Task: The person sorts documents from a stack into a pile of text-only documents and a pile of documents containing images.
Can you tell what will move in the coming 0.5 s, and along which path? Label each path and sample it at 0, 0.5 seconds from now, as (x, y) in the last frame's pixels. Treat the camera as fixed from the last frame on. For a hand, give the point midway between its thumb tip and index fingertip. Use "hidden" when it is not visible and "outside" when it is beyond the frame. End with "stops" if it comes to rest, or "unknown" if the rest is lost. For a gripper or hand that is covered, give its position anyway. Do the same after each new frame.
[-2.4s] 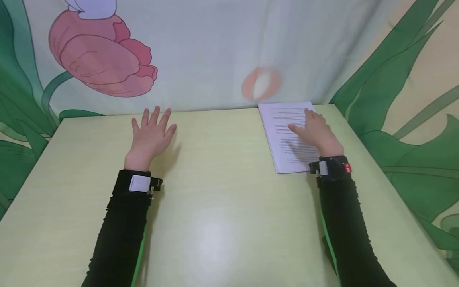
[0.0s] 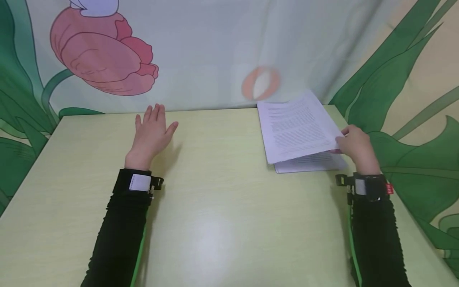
printed white document: (298, 129) (275, 115)
right hand: (335, 136) (315, 127)

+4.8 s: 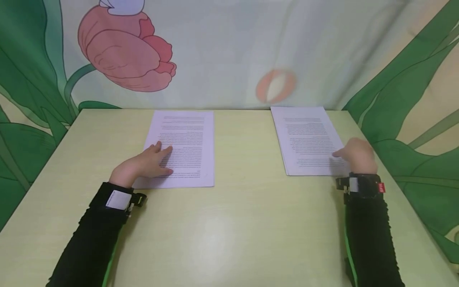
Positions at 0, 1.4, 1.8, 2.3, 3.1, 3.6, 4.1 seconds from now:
printed white document: (311, 140) (308, 140) (309, 141) (306, 127) (255, 118) (239, 129) (244, 144)

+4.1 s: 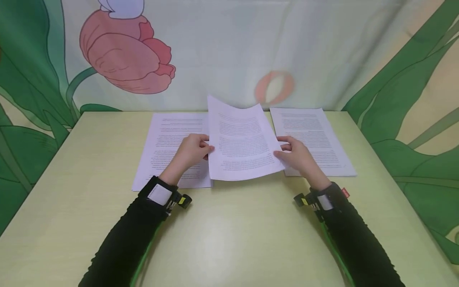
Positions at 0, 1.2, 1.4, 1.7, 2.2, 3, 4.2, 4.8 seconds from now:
left hand: (212, 142) (216, 154) (217, 155) (225, 161) (228, 168) stops
right hand: (273, 146) (277, 158) (277, 159) (276, 161) (274, 164) (333, 165) (344, 165) (352, 157)

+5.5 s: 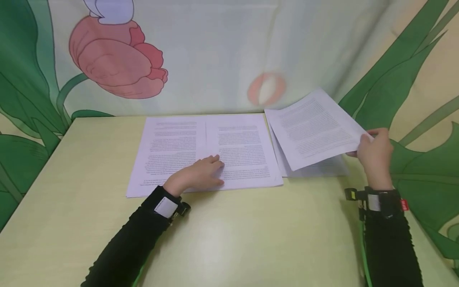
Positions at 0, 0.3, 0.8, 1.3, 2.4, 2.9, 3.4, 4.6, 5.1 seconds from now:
printed white document: (315, 130) (312, 123) (283, 109) (232, 116) (175, 150) (170, 153) stops
left hand: (223, 172) (223, 172) (224, 168) (202, 129) (146, 146) (140, 149) (142, 156) (179, 154) (181, 159)
right hand: (362, 133) (361, 129) (333, 126) (281, 130) (211, 165) (206, 174) (206, 176) (316, 156) (328, 164)

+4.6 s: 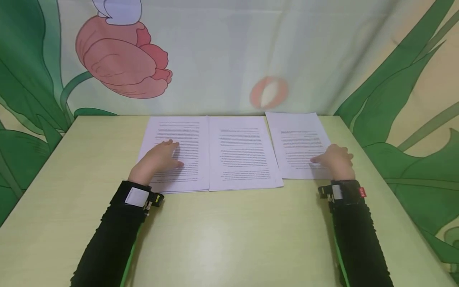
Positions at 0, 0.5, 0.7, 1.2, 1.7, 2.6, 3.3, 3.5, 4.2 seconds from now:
printed white document: (302, 145) (302, 145) (302, 145) (301, 145) (302, 145) (309, 131) (288, 113) (271, 115) (243, 141)
left hand: (182, 153) (184, 158) (184, 159) (184, 159) (184, 158) (184, 159) (185, 157) (201, 145) (213, 148)
right hand: (315, 158) (326, 165) (329, 163) (341, 160) (334, 157) (346, 139) (325, 130) (308, 131) (273, 152)

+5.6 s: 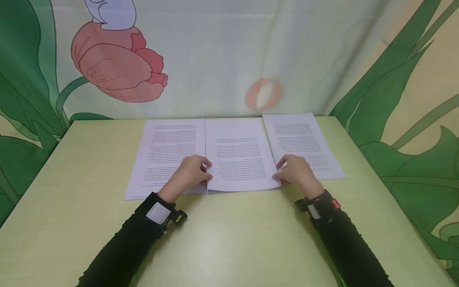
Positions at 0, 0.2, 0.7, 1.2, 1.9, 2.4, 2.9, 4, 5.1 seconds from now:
printed white document: (301, 144) (301, 144) (301, 144) (301, 144) (301, 144) (300, 145) (303, 142) (231, 126) (173, 149)
left hand: (212, 171) (212, 174) (212, 176) (219, 173) (230, 181) (228, 181) (228, 181) (208, 141) (147, 152)
right hand: (274, 172) (275, 173) (276, 173) (289, 165) (326, 167) (328, 166) (338, 147) (271, 140) (209, 167)

